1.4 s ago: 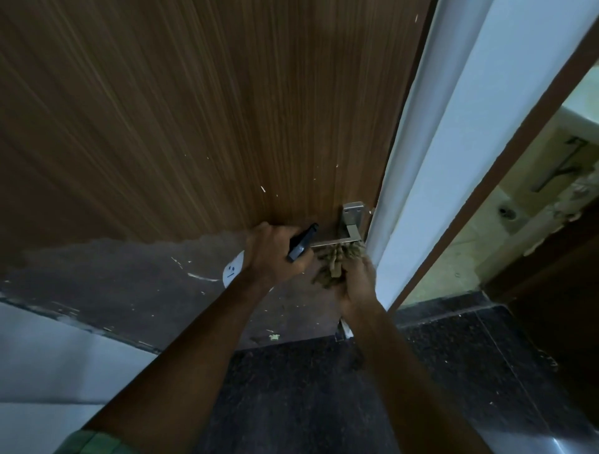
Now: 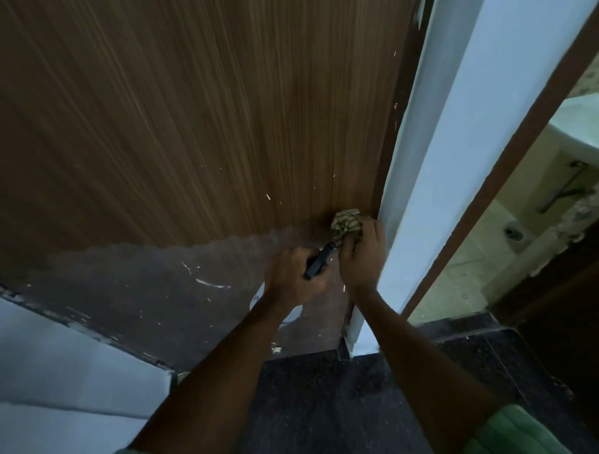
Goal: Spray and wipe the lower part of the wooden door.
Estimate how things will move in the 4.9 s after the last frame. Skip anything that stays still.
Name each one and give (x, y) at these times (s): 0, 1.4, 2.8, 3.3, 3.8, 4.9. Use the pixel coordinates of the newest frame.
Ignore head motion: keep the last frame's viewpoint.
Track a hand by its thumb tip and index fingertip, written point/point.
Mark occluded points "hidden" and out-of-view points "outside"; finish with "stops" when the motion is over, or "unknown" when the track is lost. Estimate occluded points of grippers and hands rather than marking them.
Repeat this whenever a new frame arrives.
white spray bottle with black trigger: (281, 300) (296, 314) (260, 293) (258, 298) (234, 309) (206, 321)
brown checkered cloth: (346, 225) (330, 258) (292, 248) (285, 253) (266, 234) (229, 250)
left hand: (326, 263)/(316, 275) (319, 289)/(312, 288) (283, 259)/(279, 264) (274, 263)/(275, 272) (258, 273)/(252, 278) (208, 286)/(211, 291)
right hand: (354, 235)/(355, 224) (341, 268)/(334, 260) (292, 260)/(301, 239) (283, 261)/(287, 242) (271, 243)/(277, 227) (238, 258)/(227, 246)

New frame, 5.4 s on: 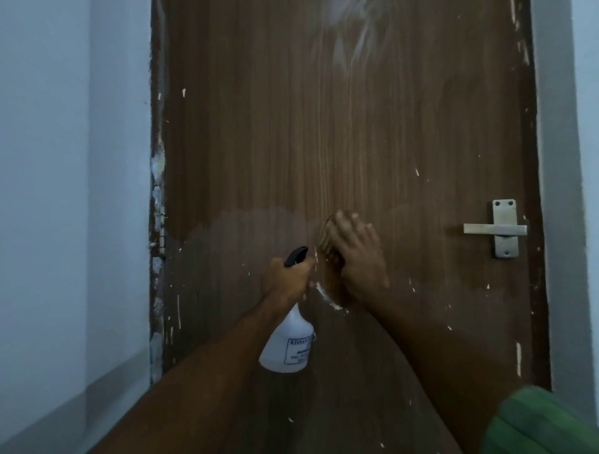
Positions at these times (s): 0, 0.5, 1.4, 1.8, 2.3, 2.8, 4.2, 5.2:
white spray bottle with black trigger: (290, 327) (278, 333) (226, 319) (213, 335) (196, 337) (177, 345) (148, 344) (171, 339)
brown checkered cloth: (332, 239) (338, 233) (257, 230) (244, 222) (237, 216) (200, 247) (163, 298) (212, 276)
left hand: (308, 259)/(310, 277) (281, 266)/(288, 279) (227, 255)/(233, 263) (211, 272)/(218, 283) (195, 275)/(201, 285) (183, 281)/(189, 291) (152, 282)/(159, 290) (177, 277)/(183, 286)
right hand: (342, 260)/(333, 222) (353, 256)/(340, 220) (266, 248)/(253, 222) (251, 239)/(240, 214) (241, 236)/(234, 208) (210, 263)/(192, 239) (179, 311)/(157, 300) (234, 289)/(214, 271)

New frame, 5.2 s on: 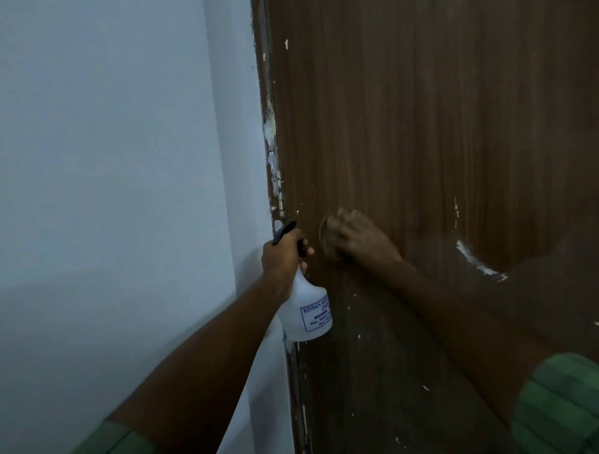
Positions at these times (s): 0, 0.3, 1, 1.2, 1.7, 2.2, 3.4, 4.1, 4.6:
white spray bottle with black trigger: (302, 296) (326, 305) (389, 295) (407, 298) (433, 297) (488, 306) outside outside outside
brown checkered cloth: (329, 237) (362, 302) (413, 240) (438, 291) (482, 252) (590, 211) outside outside outside
left hand: (301, 237)/(307, 246) (324, 244)/(330, 252) (390, 236)/(397, 244) (410, 239)/(416, 249) (437, 233)/(444, 243) (492, 233)/(500, 243) outside outside outside
right hand: (353, 250)/(331, 232) (390, 310)/(360, 302) (427, 265)/(417, 232) (456, 307)/(426, 289) (511, 266)/(480, 245) outside/(593, 203) outside outside outside

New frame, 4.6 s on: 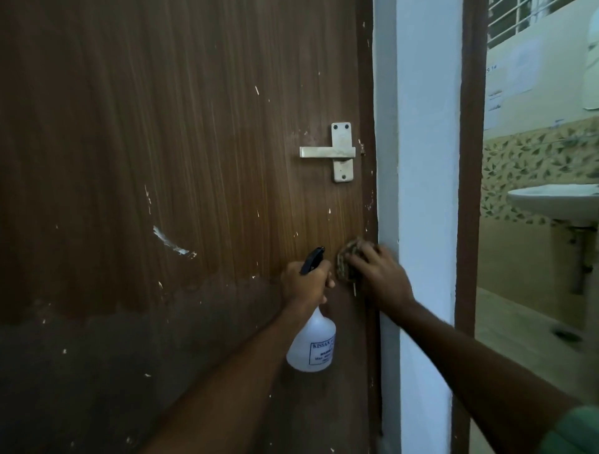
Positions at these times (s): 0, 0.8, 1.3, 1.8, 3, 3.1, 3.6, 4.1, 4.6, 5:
white spray bottle with black trigger: (313, 328) (311, 400) (303, 403) (298, 402) (198, 412) (192, 411) (165, 409) (139, 421) (97, 441) (75, 448)
brown checkered cloth: (349, 261) (342, 258) (340, 346) (326, 329) (262, 274) (248, 321) (221, 335) (189, 342) (169, 350) (143, 369)
left hand: (325, 265)/(330, 277) (333, 330)/(328, 352) (322, 335)/(319, 354) (318, 337)/(315, 353) (221, 340)/(223, 358) (214, 338)/(216, 357) (189, 337)/(187, 352) (163, 344)/(160, 360) (126, 360)/(122, 379) (101, 364)/(97, 383)
right hand: (361, 277)/(350, 256) (351, 270)/(346, 248) (336, 359)/(329, 336) (310, 345)/(314, 326) (261, 286)/(263, 258) (252, 337)/(236, 313) (233, 345)/(207, 333) (213, 341)/(185, 346) (197, 340)/(165, 347) (175, 361)/(146, 369)

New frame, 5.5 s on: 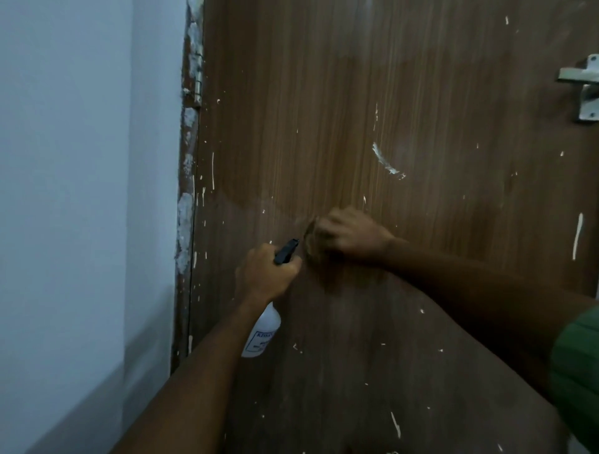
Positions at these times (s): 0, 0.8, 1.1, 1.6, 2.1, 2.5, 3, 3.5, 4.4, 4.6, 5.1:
white spray bottle with black trigger: (265, 321) (239, 331) (219, 330) (203, 331) (182, 336) (193, 327) (188, 334) (181, 361) (169, 400) (172, 404) (201, 397)
brown checkered cloth: (315, 241) (273, 252) (273, 197) (249, 212) (238, 205) (212, 212) (201, 216) (197, 266) (204, 330) (215, 278) (244, 312)
left hand: (294, 254)/(286, 271) (277, 263)/(265, 283) (254, 259)/(241, 281) (233, 261)/(222, 278) (208, 262)/(199, 281) (216, 254)/(208, 274) (199, 259)/(194, 280) (197, 283)/(192, 300) (193, 317)/(192, 335) (194, 324)/(193, 344) (220, 323)/(221, 334)
right hand: (339, 244)/(314, 231) (292, 269)/(274, 262) (286, 214)/(278, 186) (265, 230)/(250, 205) (250, 226)/(239, 198) (226, 226)/(214, 204) (212, 233)/(200, 211) (211, 282)/(189, 267) (223, 340)/(204, 327) (217, 305)/(215, 276) (251, 333)/(240, 311)

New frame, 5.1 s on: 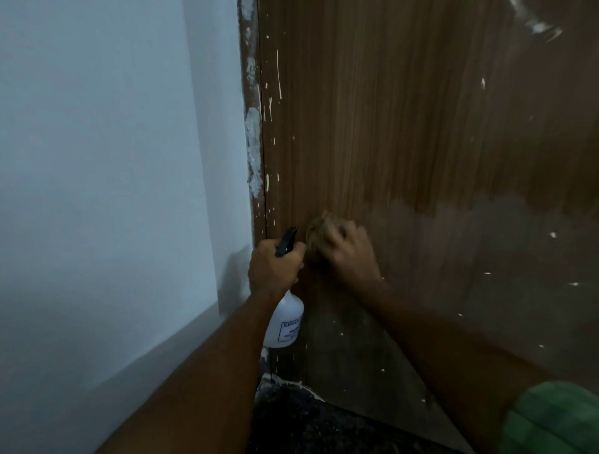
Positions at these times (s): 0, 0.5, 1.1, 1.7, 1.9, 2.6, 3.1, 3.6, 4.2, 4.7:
white spray bottle with black trigger: (285, 310) (305, 308) (338, 307) (403, 319) (414, 328) (432, 310) (482, 316) (506, 331) (570, 335) outside
brown checkered cloth: (320, 236) (352, 282) (391, 224) (461, 189) (478, 193) (525, 198) (594, 195) outside outside outside
left hand: (299, 244)/(300, 254) (328, 244)/(324, 256) (371, 244)/(364, 258) (436, 253)/(427, 270) (462, 269)/(445, 286) (467, 251)/(466, 268) (513, 252)/(520, 268) (556, 270)/(545, 289) outside outside
right hand: (328, 257)/(316, 235) (370, 301)/(351, 286) (402, 238)/(390, 221) (476, 206)/(464, 182) (490, 214)/(476, 181) (533, 217)/(530, 186) outside outside outside outside

